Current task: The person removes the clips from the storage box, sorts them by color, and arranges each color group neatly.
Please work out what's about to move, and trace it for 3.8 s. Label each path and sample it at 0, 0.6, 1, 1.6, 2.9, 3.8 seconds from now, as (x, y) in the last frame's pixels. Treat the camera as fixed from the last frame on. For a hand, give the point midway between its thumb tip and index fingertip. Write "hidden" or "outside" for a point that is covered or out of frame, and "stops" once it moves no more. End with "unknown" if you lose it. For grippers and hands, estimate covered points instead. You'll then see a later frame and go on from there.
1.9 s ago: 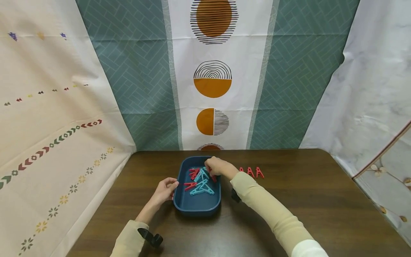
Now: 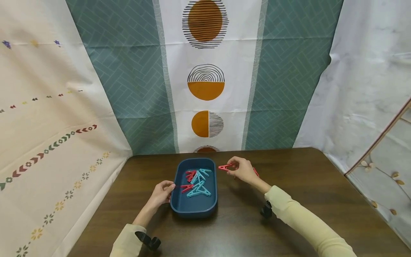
red clothespin: (225, 168) (256, 167) (263, 170) (263, 170) hidden (263, 172)
right hand: (226, 169) (254, 169) (261, 172) (263, 176) (252, 164) (220, 162)

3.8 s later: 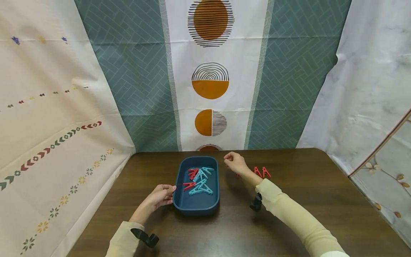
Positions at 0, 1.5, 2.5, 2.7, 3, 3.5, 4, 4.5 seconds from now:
red clothespin: (193, 175) (193, 175) (198, 179) (200, 174) (202, 169) (206, 164) (219, 160) (229, 166)
right hand: (223, 160) (192, 175) (198, 181) (198, 176) (200, 171) (204, 166) (217, 163) (227, 167)

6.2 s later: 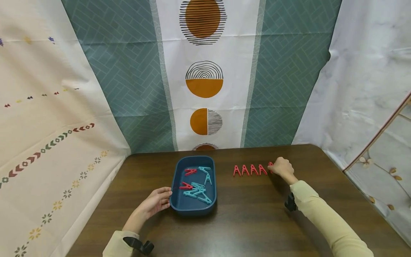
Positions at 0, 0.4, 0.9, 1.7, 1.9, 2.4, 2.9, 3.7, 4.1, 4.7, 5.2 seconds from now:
right hand: (271, 170) (271, 170) (270, 170) (270, 167) (269, 165) (255, 161) (234, 161) (205, 170) (192, 181) (182, 194) (183, 188)

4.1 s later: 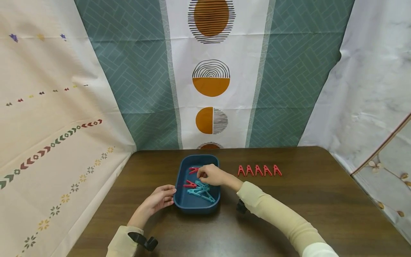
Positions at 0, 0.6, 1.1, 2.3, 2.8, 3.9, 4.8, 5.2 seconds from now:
red clothespin: (190, 184) (187, 185) (190, 186) (203, 170) (217, 168) (268, 165) (284, 167) (284, 167)
right hand: (197, 179) (186, 192) (187, 186) (199, 173) (215, 171) (266, 167) (285, 171) (285, 169)

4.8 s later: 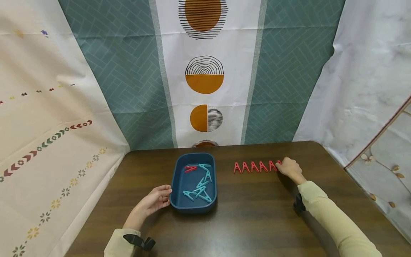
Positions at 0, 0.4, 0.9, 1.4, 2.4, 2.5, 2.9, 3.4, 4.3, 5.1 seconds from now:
red clothespin: (190, 168) (190, 168) (190, 168) (190, 168) (190, 168) (190, 168) (190, 168) (187, 170) (191, 175) (206, 161)
right hand: (280, 167) (280, 166) (281, 167) (281, 166) (217, 157) (211, 159) (194, 169) (185, 172) (190, 178) (203, 162)

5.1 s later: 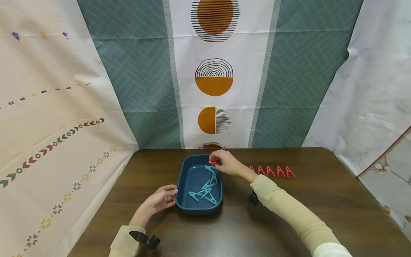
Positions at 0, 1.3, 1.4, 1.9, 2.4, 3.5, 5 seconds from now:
red clothespin: (213, 162) (269, 158) (275, 159) (293, 165) (297, 169) hidden (299, 172)
right hand: (210, 164) (267, 158) (272, 159) (290, 165) (296, 169) (276, 157) (204, 190)

